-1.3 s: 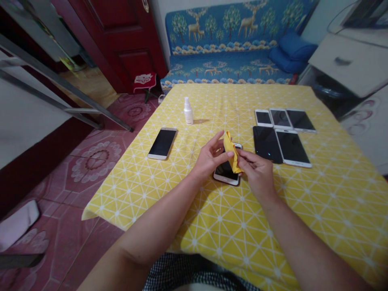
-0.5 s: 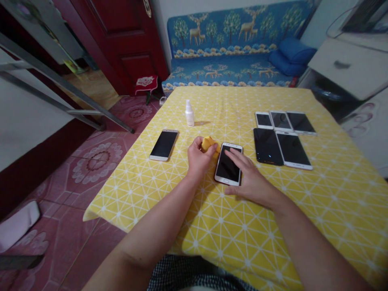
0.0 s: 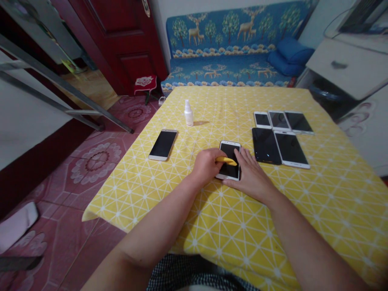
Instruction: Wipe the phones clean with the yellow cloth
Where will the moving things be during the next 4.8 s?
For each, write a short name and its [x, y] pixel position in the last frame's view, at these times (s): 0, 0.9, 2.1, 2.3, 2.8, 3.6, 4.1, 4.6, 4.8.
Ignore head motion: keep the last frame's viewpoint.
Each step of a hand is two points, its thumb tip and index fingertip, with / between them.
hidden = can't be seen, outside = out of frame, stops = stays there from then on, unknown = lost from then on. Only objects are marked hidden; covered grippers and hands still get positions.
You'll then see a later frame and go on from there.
yellow cloth: [226, 160] [225, 163] [222, 154] [222, 163] [225, 149] [227, 157] [222, 165] [228, 157] [227, 152]
left hand: [222, 161]/[227, 159] [221, 171]/[228, 171] [219, 168]/[230, 162] [217, 179]/[231, 172] [225, 160]/[233, 157] [223, 170]/[236, 165] [216, 183]/[234, 174] [228, 174]/[235, 162] [234, 172]/[239, 156]
right hand: [222, 180]/[234, 150] [222, 177]/[234, 149] [221, 178]/[236, 148] [221, 179]/[237, 149] [221, 179]/[236, 148] [221, 178]/[240, 144] [224, 180]/[237, 145] [228, 179]/[237, 146] [234, 179]/[235, 146]

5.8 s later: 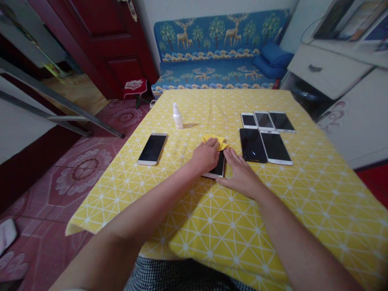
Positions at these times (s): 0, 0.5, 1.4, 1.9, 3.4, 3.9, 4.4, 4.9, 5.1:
yellow cloth: [216, 142] [208, 166] [209, 158] [202, 162] [197, 148] [204, 140] [208, 144] [212, 166] [211, 160]
white phone with dark case: [215, 161] [214, 158] [214, 159] [211, 165] [211, 159] [212, 155] stops
left hand: [219, 151]/[221, 145] [210, 185]/[213, 170] [221, 178]/[216, 169] [194, 183]/[207, 164] [192, 157]/[202, 150] [201, 146]/[208, 141] [199, 154]/[211, 146] [206, 181]/[218, 169] [210, 174]/[216, 163]
right hand: [217, 177]/[224, 149] [217, 178]/[224, 150] [230, 175]/[222, 151] [223, 167]/[222, 147] [215, 174]/[218, 155] [220, 171]/[219, 155] [219, 168]/[220, 159] stops

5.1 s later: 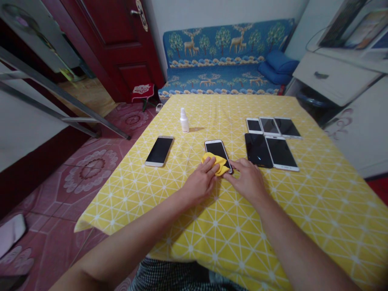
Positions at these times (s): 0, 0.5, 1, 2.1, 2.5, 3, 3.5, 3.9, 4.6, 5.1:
yellow cloth: [216, 163] [212, 141] [214, 154] [216, 169] [215, 164] [212, 161] [211, 162] stops
white phone with dark case: [218, 157] [219, 157] [218, 157] [218, 157] [218, 158] [217, 158] [218, 160] [220, 166] [220, 167] [224, 166]
left hand: [216, 177]/[221, 167] [215, 149]/[216, 144] [213, 166]/[216, 156] [219, 182]/[219, 169] [223, 174]/[218, 170] [226, 171]/[217, 169] [212, 177]/[216, 168] [207, 179]/[218, 168] stops
right hand: [227, 172]/[227, 162] [224, 172]/[227, 162] [221, 173]/[226, 164] [229, 173]/[224, 165] [233, 173]/[224, 165] [232, 171]/[224, 166] [230, 167]/[227, 155] [224, 172]/[225, 153] [223, 174]/[226, 154] [224, 174]/[235, 150]

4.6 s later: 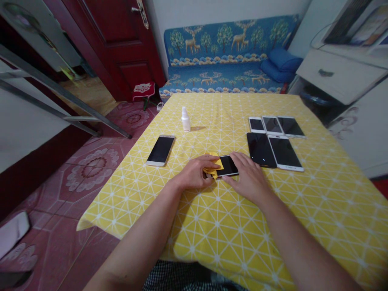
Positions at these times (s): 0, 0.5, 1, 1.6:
right hand: [225, 174]/[229, 154] [226, 174]/[237, 150] [225, 173]/[231, 152] [230, 172]/[234, 154]

